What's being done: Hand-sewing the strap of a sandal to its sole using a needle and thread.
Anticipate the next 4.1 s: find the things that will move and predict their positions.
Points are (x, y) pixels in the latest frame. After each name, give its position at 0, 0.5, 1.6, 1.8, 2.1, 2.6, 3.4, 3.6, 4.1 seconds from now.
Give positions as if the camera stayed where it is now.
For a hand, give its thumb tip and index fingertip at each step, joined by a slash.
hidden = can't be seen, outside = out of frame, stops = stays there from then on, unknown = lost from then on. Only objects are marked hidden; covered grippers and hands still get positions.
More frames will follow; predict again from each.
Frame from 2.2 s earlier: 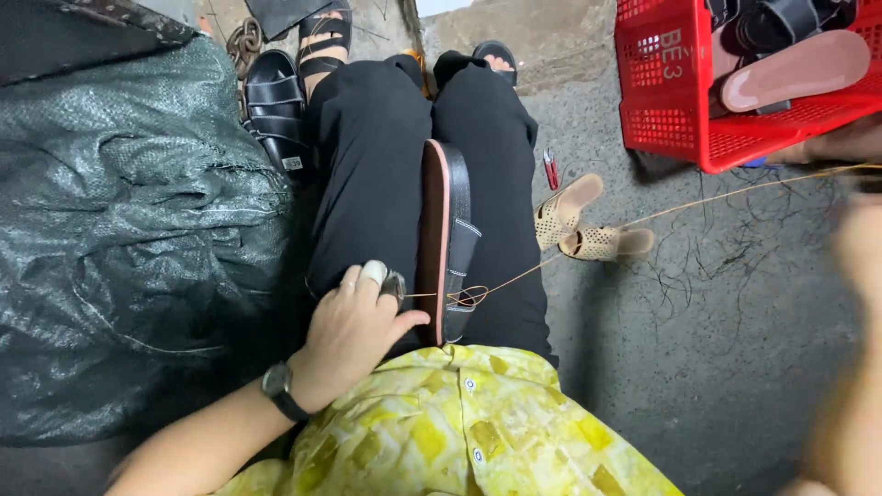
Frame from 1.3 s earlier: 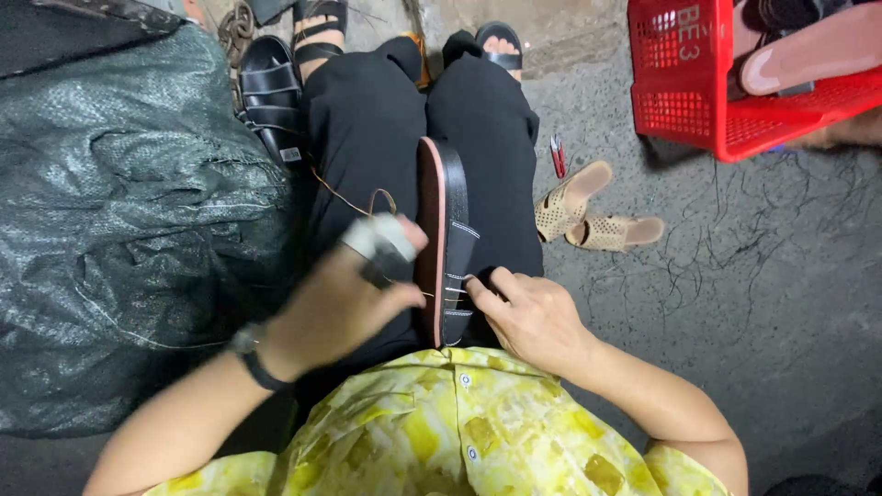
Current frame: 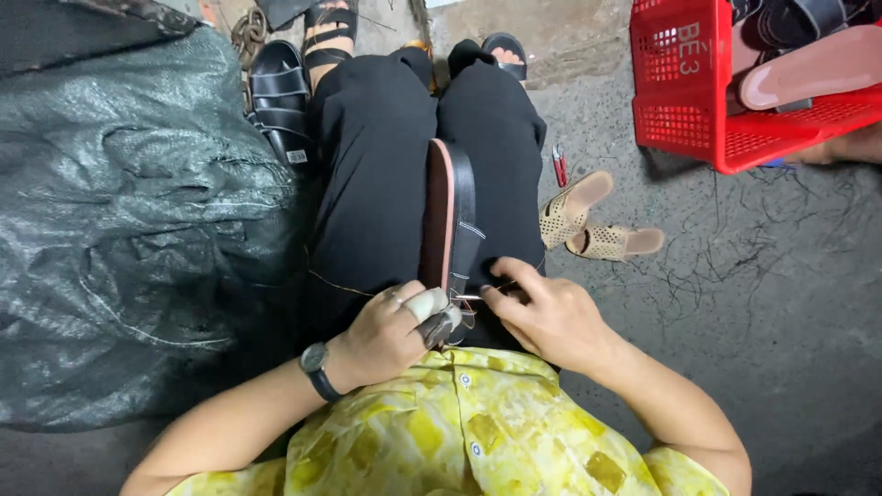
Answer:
sewing awl needle: (471, 296) hidden (473, 272) (456, 277) (467, 291) (484, 316) (493, 281) (499, 275) (486, 285)
orange-brown thread: (459, 298) (504, 281) (397, 241) (367, 230) (323, 280) (477, 286) (479, 276) stops
left hand: (448, 318)/(440, 319) (416, 307)/(391, 302) (453, 294)/(450, 237) (466, 303)/(454, 244) (442, 321)/(448, 308) (461, 308)/(440, 312) (456, 305)/(438, 307) (475, 301)/(461, 294) (473, 298)/(449, 310)
right hand: (501, 306)/(484, 294) (824, 254)/(817, 260) (494, 278)/(486, 263) (478, 278)/(474, 266) (480, 293)/(478, 271) (513, 319)/(491, 302) (512, 289)/(505, 281) (518, 281)/(511, 275) (508, 289)/(498, 281)

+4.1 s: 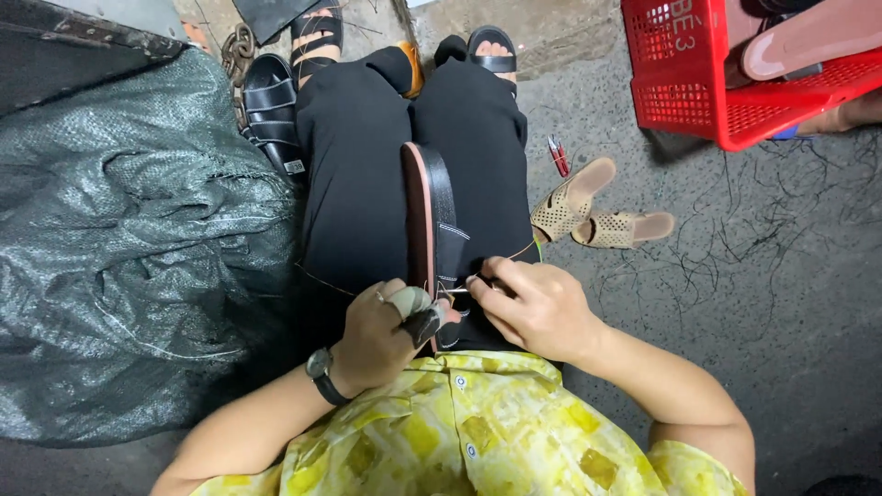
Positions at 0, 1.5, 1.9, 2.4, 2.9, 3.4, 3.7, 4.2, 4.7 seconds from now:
black sandal with pink-brown sole: (433, 247) (429, 252) (434, 260) stops
sewing awl needle: (462, 291) hidden (472, 313) (471, 299) (454, 292) (451, 282) (440, 279) (432, 282) (458, 292)
orange-brown thread: (462, 285) (495, 284) (456, 307) (410, 262) (378, 257) (311, 285) (319, 301) (315, 304) (328, 309)
left hand: (452, 304)/(429, 317) (431, 319)/(378, 316) (378, 288)/(413, 278) (325, 83)/(333, 125) (445, 308)/(434, 239) (437, 334)/(424, 321) (443, 311)/(428, 273) (442, 316)/(422, 277) (450, 309)/(434, 283)
right hand: (483, 294)/(475, 286) (783, 233)/(793, 212) (482, 323)/(469, 295) (479, 303)/(469, 282) (495, 297)/(457, 272) (467, 294)/(468, 280) (472, 298)/(451, 273) (471, 295)/(440, 278) (513, 304)/(473, 280)

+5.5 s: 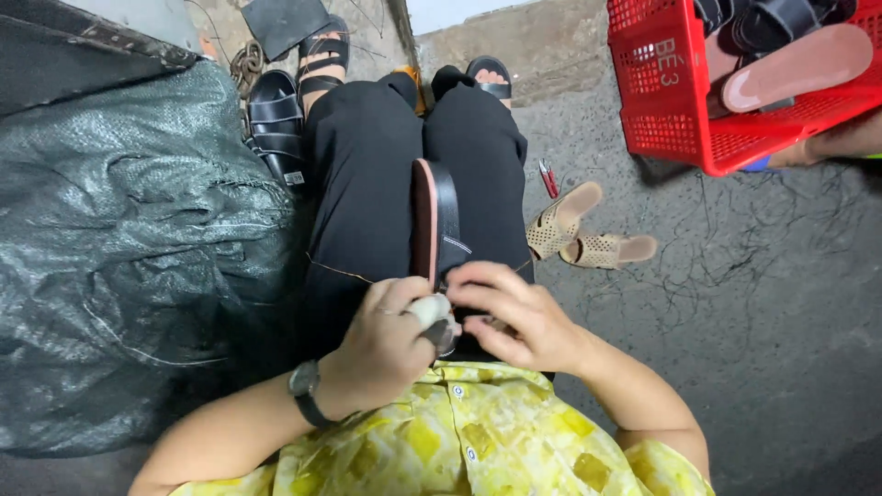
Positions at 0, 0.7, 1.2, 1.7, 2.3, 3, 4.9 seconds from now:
orange-brown thread: (356, 276) (455, 283) (421, 255) (402, 268) (331, 265) (302, 284) (462, 280)
left hand: (451, 340)/(449, 329) (426, 297)/(379, 312) (302, 79)/(325, 93) (302, 160)/(305, 126) (442, 303)/(431, 254) (444, 299)/(425, 246) (444, 300)/(394, 266)
right hand: (472, 328)/(456, 312) (572, 275)/(579, 236) (493, 310)/(476, 306) (484, 294)/(455, 265) (465, 290)/(454, 271) (465, 278)/(439, 261) (624, 266)/(619, 250)

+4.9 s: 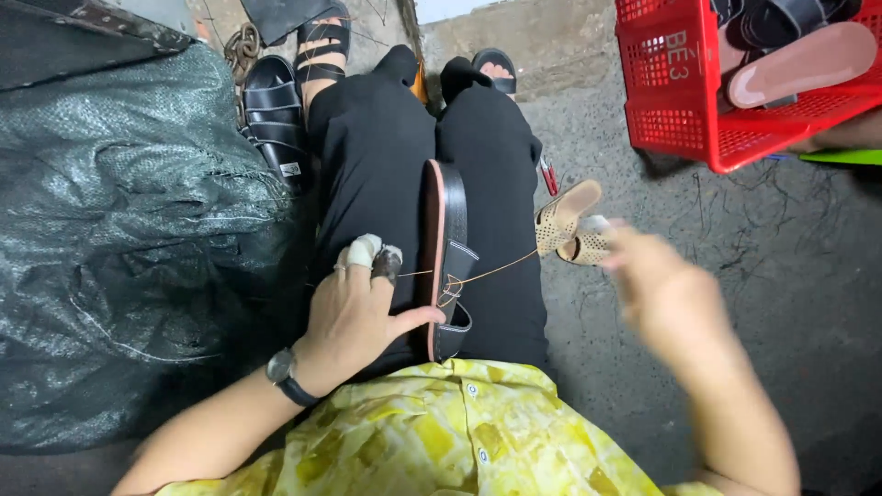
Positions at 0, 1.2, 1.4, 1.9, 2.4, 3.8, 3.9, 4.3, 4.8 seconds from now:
sewing awl needle: hidden (461, 271) (447, 272) (451, 276) (441, 282) hidden hidden hidden (467, 269)
orange-brown thread: (462, 281) (421, 263) (353, 235) (323, 295) (425, 283) (476, 271) (475, 270) (434, 239) (422, 256)
left hand: (442, 303)/(392, 265) (449, 289)/(445, 231) (457, 291)/(445, 242) (447, 303)/(436, 271) (451, 306)/(433, 259) (440, 282)/(390, 286) (443, 279)/(401, 296) (404, 119)/(417, 171) (438, 273)/(435, 224)
right hand: (631, 274)/(627, 257) (494, 288)/(466, 259) (469, 281)/(465, 266) (483, 292)/(467, 270) (471, 286)/(456, 273) (745, 241)/(745, 230) (590, 265)/(579, 219) (496, 294)/(480, 287) (506, 279)/(470, 253)

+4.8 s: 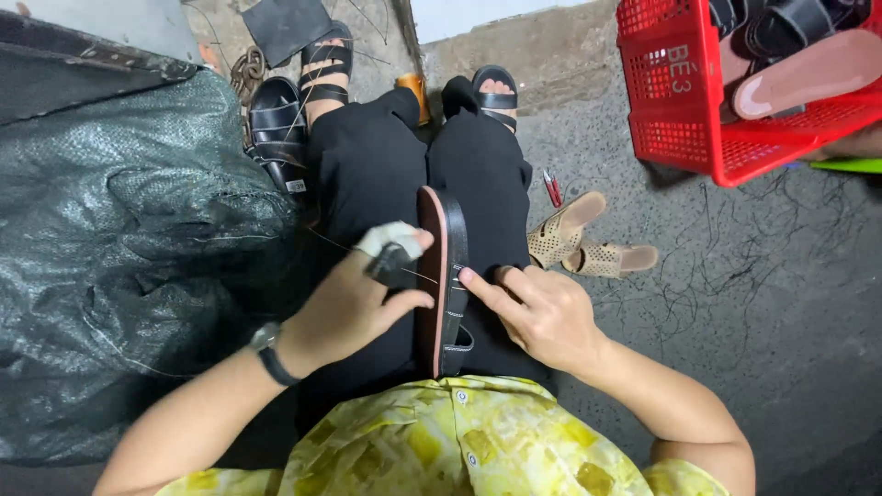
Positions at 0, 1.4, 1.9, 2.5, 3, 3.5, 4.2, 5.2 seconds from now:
sewing awl needle: (459, 285) (474, 292) (466, 297) hidden hidden (455, 270) (441, 272) (468, 288)
orange-brown thread: (413, 273) (454, 294) (454, 289) (466, 287) (428, 250) (421, 269) (323, 249) (460, 296)
left hand: (430, 290)/(426, 242) (453, 311)/(433, 319) (450, 316)/(439, 317) (437, 306)/(413, 307) (346, 65)/(392, 113) (439, 294)/(433, 242) (451, 301)/(436, 246) (447, 301)/(432, 314)
right hand: (499, 294)/(462, 270) (502, 306)/(482, 289) (496, 303)/(489, 296) (570, 297)/(553, 249) (479, 303)/(475, 302) (498, 286)/(461, 262) (464, 275)/(455, 261) (503, 297)/(480, 284)

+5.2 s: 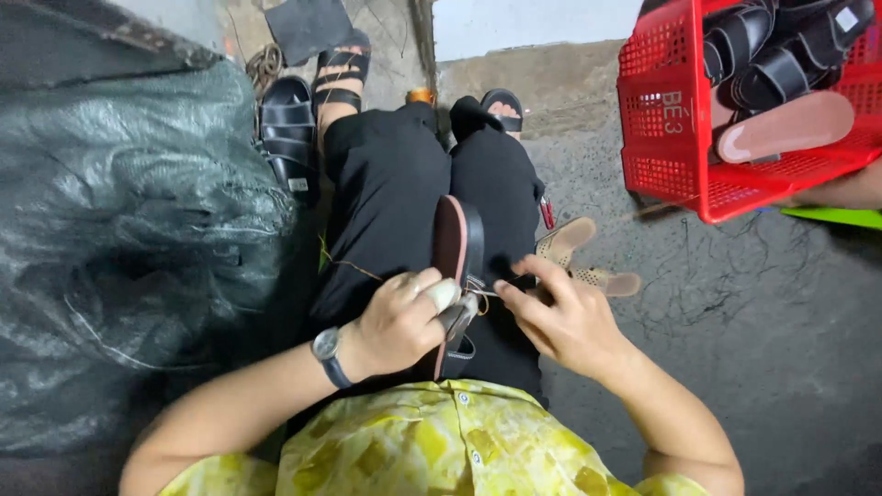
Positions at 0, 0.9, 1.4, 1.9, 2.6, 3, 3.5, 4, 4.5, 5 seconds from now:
black sandal with pink-brown sole: (456, 287) (480, 256) (465, 285) (461, 284) (466, 277) (468, 284) (468, 290) (460, 293) (466, 295) (451, 273)
sewing awl needle: (485, 292) (526, 308) (496, 268) (468, 268) hidden hidden (489, 271) (470, 277) (487, 293) (485, 339)
orange-brown thread: (478, 299) (491, 279) (437, 249) (453, 280) (504, 272) (377, 234) (366, 258) (459, 280) (486, 293) (483, 299)
left hand: (467, 302)/(449, 315) (456, 225)/(470, 220) (385, 133)/(361, 118) (468, 298)/(445, 266) (478, 296)/(475, 214) (473, 301)/(470, 222) (465, 317)/(451, 293) (468, 302)/(459, 275) (481, 325)/(481, 313) (463, 350)/(462, 310)
right hand: (518, 304)/(497, 289) (508, 311)/(499, 299) (511, 278)/(507, 259) (485, 278)/(488, 265) (590, 297)/(578, 255) (498, 283)/(490, 256) (500, 289)/(498, 264) (509, 298)/(488, 272) (502, 309)/(497, 293) (500, 368)/(498, 367)

